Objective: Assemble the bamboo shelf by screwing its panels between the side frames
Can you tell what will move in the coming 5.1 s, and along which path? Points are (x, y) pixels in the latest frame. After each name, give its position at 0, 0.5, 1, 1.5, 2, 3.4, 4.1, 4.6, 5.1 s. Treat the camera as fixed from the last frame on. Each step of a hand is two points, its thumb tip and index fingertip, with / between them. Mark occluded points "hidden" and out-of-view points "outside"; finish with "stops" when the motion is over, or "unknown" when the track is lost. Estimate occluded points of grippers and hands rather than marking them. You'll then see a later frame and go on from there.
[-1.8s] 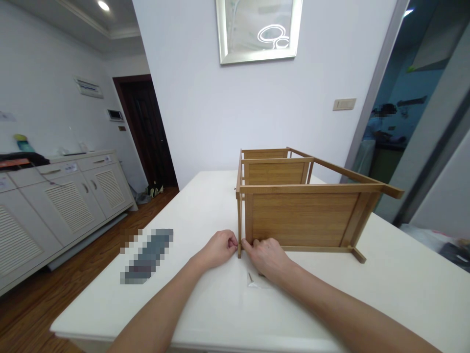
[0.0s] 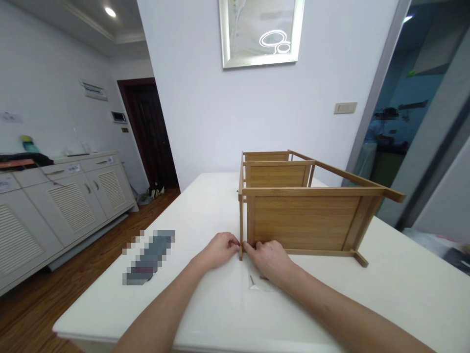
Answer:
right hand: (258, 259)/(248, 246) (256, 252)/(249, 247) (261, 252)/(252, 247) (258, 256)/(248, 247) (258, 254)/(248, 246) (255, 252)/(248, 245) (252, 251)/(250, 248) (255, 254)/(251, 252) (263, 266)/(264, 267)

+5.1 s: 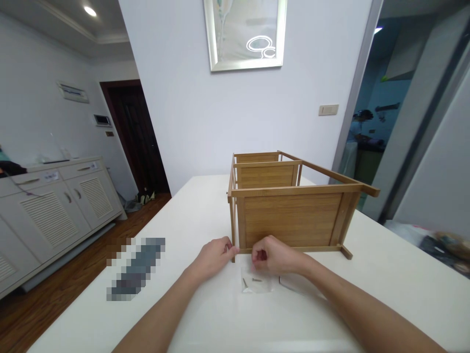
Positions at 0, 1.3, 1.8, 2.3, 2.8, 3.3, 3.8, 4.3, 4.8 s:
bamboo shelf: (289, 205) (251, 197) (253, 197) stops
small metal screw: hidden (255, 251) (307, 235) (301, 236) (300, 244) (299, 255) stops
left hand: (236, 247)/(231, 252) (205, 228)/(204, 226) (228, 233)/(217, 217) (226, 232)/(215, 214) (250, 240)/(251, 235) (294, 263)/(291, 260) (282, 258)/(284, 256) (288, 260)/(290, 257) (276, 253)/(286, 249)
right hand: (255, 267)/(256, 267) (260, 249)/(255, 252) (310, 233)/(304, 222) (301, 236)/(292, 230) (299, 240)/(297, 238) (301, 254)/(301, 249) (300, 255)/(301, 253) stops

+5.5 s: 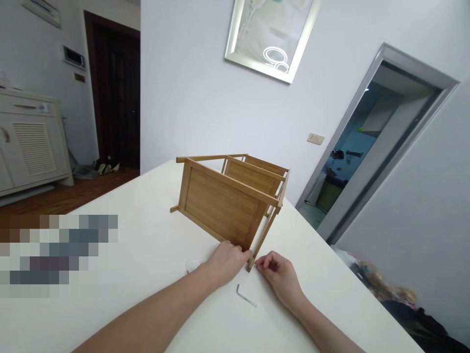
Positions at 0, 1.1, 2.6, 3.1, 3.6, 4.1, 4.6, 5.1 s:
right hand: (257, 263)/(266, 268) (255, 261)/(263, 265) (255, 260)/(254, 263) stops

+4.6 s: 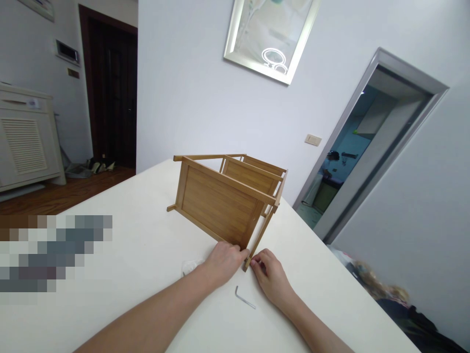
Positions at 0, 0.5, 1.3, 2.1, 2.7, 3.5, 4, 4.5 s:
left hand: (240, 256)/(243, 257) (240, 256)/(243, 256) (240, 256)/(243, 256) (240, 257)/(243, 257) (240, 257)/(242, 257) (240, 257)/(242, 258) (241, 257)/(242, 258) (251, 264)/(244, 259)
right hand: (254, 260)/(252, 264) (254, 260)/(252, 264) (255, 262)/(252, 264) (255, 260)/(252, 265) (254, 260)/(251, 266) (256, 262)/(251, 264) (257, 261)/(253, 266) (240, 293)/(234, 295)

